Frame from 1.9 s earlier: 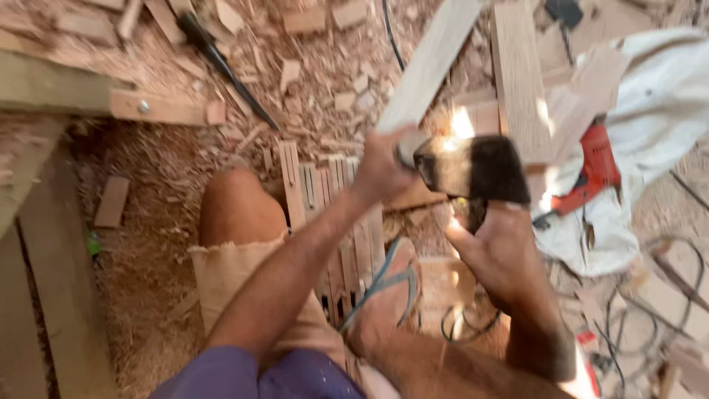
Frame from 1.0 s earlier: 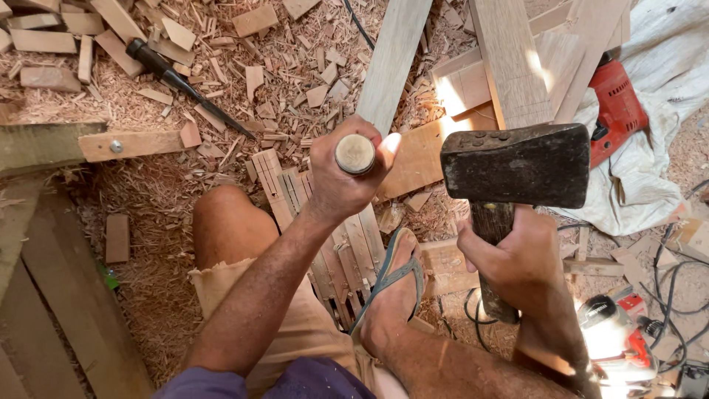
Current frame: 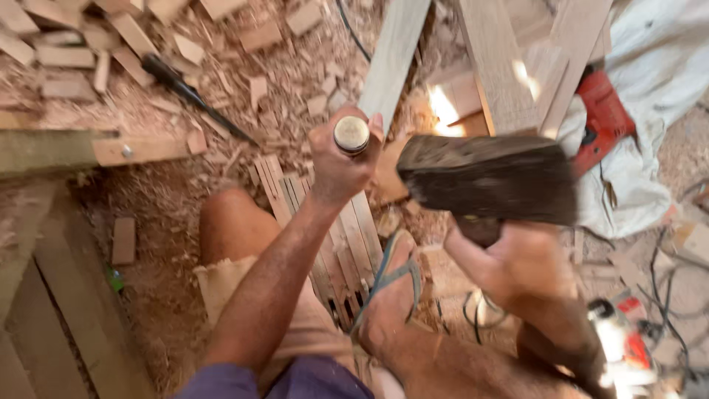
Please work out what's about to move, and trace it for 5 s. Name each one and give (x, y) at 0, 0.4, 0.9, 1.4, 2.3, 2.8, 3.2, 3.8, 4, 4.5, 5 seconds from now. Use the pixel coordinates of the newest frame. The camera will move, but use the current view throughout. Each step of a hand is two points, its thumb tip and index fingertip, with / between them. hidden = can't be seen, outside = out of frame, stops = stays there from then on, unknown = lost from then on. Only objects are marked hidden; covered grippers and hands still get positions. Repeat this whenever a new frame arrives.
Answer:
hatchet with wooden handle: (482, 217) (397, 184) (456, 204) (502, 210) (424, 201) (422, 200) (421, 199) (421, 200) (424, 191) (474, 198) (461, 74)
chisel with brown wooden handle: (350, 142) (340, 148) (350, 179) (341, 146) (228, 85) (241, 82) stops
narrow chisel with black handle: (195, 99) (195, 99) (195, 99) (195, 99) (195, 99) (193, 94) (189, 92) (296, 118) (320, 121) (350, 163) (331, 97)
left hand: (374, 120)/(367, 134) (365, 116)/(357, 133) (382, 148)/(370, 150) (368, 122)/(364, 135) (201, 57)/(202, 67) (188, 75)/(166, 78) (193, 54)/(206, 72) (327, 88)/(328, 109) (346, 92)/(347, 115) (372, 127)/(365, 139) (351, 76)/(353, 94)
right hand: (449, 232)/(455, 197) (390, 202)/(402, 171) (407, 206)/(417, 176) (438, 201)/(449, 182) (415, 215)/(418, 217) (408, 216)/(412, 222) (404, 214)/(409, 212) (411, 213)/(414, 211) (412, 208)/(417, 206) (401, 192)/(413, 188) (414, 94)/(434, 74)

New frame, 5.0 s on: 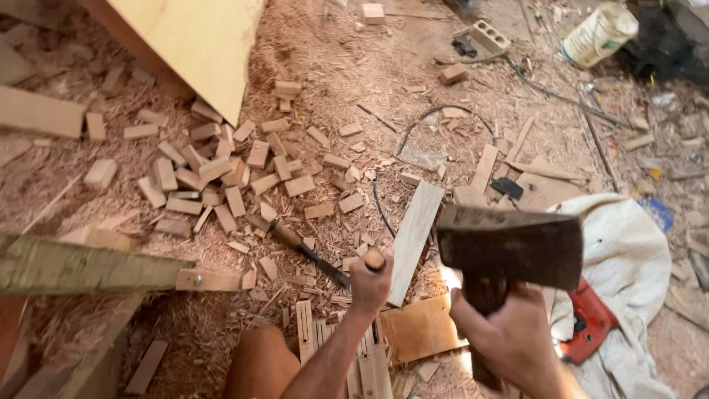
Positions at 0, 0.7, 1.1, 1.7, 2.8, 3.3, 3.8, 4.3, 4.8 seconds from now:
hatchet with wooden handle: (487, 284) (395, 250) (407, 209) (393, 244) (442, 343) (438, 356) (444, 349) (445, 354) (444, 359)
narrow chisel with black handle: (373, 272) (377, 273) (372, 260) (373, 273) (367, 263) (359, 259) (363, 258) (368, 261) (376, 255)
left hand: (390, 258)/(390, 271) (395, 248)/(394, 258) (386, 244)/(384, 251) (386, 242)/(385, 248) (374, 239)/(367, 244) (359, 242)/(350, 249) (363, 227)/(356, 236) (367, 231)/(370, 239) (372, 241)/(374, 244)
right hand: (456, 292)/(467, 279) (405, 281)/(408, 270) (402, 239)/(412, 239) (400, 271)/(409, 261) (438, 369)/(442, 368) (421, 370)/(427, 370) (425, 370)/(429, 370) (430, 360)/(434, 362) (432, 377)/(436, 378)

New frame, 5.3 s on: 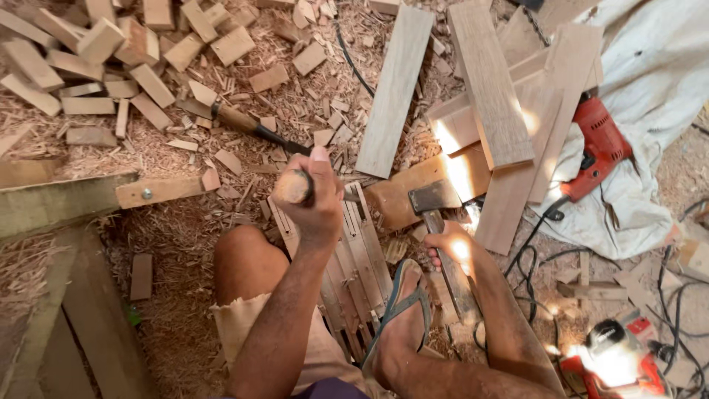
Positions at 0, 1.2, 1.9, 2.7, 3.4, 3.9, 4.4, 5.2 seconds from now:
hatchet with wooden handle: (434, 223) (403, 213) (575, 182) (398, 145) (423, 42) (396, 87) (388, 102) (377, 120)
narrow chisel with black handle: (304, 194) (360, 210) (359, 155) (351, 154) (343, 129) (343, 129) (349, 137) (348, 147)
left hand: (321, 157)/(325, 179) (389, 175)/(386, 182) (379, 136)/(377, 157) (375, 117)/(374, 120) (358, 100)/(355, 108) (352, 95)/(355, 111) (363, 109)/(362, 114) (357, 111)/(354, 122)
right hand: (423, 243)/(429, 242) (405, 240)/(414, 208) (469, 217)/(484, 230) (415, 165)/(411, 133) (380, 76)/(388, 58) (393, 127)/(404, 120) unknown

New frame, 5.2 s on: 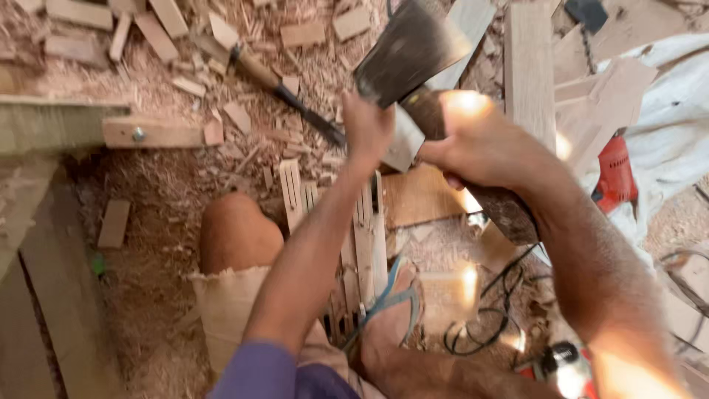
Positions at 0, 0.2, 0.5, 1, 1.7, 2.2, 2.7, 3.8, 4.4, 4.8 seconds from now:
hatchet with wooden handle: (425, 111) (473, 135) (448, 206) (447, 213) (559, 237) (556, 337) (502, 319) hidden (471, 275) (497, 317)
narrow chisel with black handle: (371, 127) (372, 108) (374, 122) (338, 166) (389, 228) (399, 252) (396, 256) hidden (390, 298) (393, 301)
left hand: (390, 91)/(383, 102) (386, 79)/(383, 99) (392, 102)/(391, 116) (369, 132)/(369, 155) (419, 201)/(414, 210) (432, 232)/(410, 241) (428, 232)/(405, 238) (417, 151)/(400, 167) (416, 285)/(405, 286) (414, 295)/(406, 292)
right hand: (430, 154)/(435, 140) (456, 171)/(458, 161) (437, 228)/(441, 231) (434, 233)/(438, 233) (508, 254)/(513, 253) (486, 308)/(496, 284) (479, 279)/(484, 253) (439, 235)/(445, 212) (448, 283)/(452, 278) (470, 310)/(481, 303)

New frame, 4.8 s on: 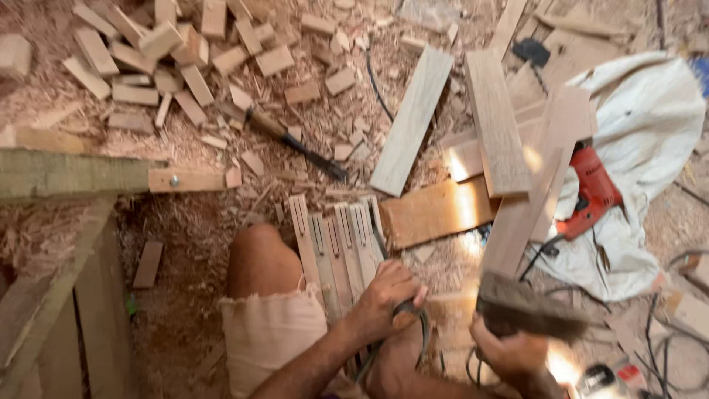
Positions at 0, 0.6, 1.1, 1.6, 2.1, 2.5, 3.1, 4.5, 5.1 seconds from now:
hatchet with wooden handle: (504, 324) (462, 367) (477, 310) (479, 311) (486, 301) (554, 284) (417, 165) (410, 74) (419, 124)
narrow chisel with black handle: (399, 313) (398, 300) (394, 323) (380, 275) (356, 208) (386, 211) (376, 182) (364, 153) (362, 160)
left hand: (417, 305)/(410, 302) (424, 280)/(412, 280) (418, 301)/(417, 295) (406, 248)/(390, 262) (391, 185)/(379, 206) (414, 193)/(403, 206) (398, 147)/(394, 155) (376, 135)/(375, 145) (378, 136)/(379, 149)
right hand: (476, 319)/(487, 311) (444, 340)/(446, 332) (457, 308)/(466, 288) (455, 309)/(467, 287) (462, 298)/(470, 289) (485, 275)/(475, 273) (441, 181)/(447, 165) (403, 120)/(420, 121) (418, 152)/(423, 144)

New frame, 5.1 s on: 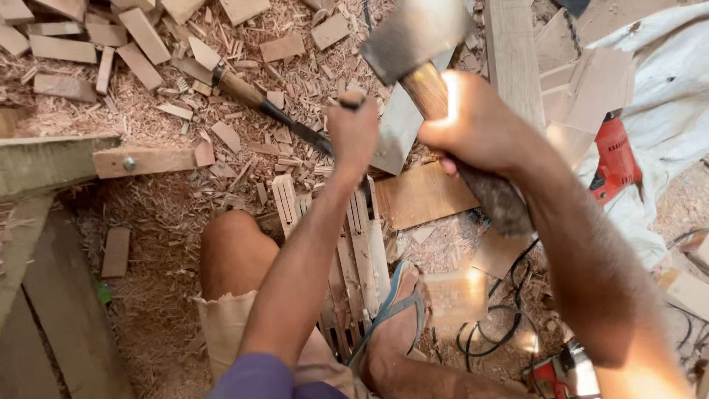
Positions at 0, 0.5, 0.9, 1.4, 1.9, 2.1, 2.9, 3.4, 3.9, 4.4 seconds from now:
hatchet with wooden handle: (430, 94) (455, 220) (451, 220) (538, 136) (436, 109) (490, 38) (413, 100) (406, 108) (495, 66) (433, 116)
narrow chisel with black handle: (356, 127) (323, 155) (332, 169) (362, 121) (360, 114) (359, 126) (358, 117) (385, 160) (362, 110) (361, 117)
left hand: (375, 98)/(376, 114) (360, 121)/(361, 154) (360, 137)/(360, 159) (385, 99)/(385, 114) (378, 92)/(376, 98) (377, 98)/(375, 111) (383, 99)/(383, 110) (386, 108)/(387, 125) (377, 94)/(378, 114) (381, 99)/(378, 103)
right hand: (427, 132)/(433, 121) (444, 239)/(444, 231) (439, 241)/(444, 236) (505, 177)/(513, 166) (441, 152)/(454, 134) (431, 85)/(447, 77) (427, 138)/(438, 123) (415, 147)/(420, 134) (477, 123)/(485, 114) (434, 158)/(441, 156)

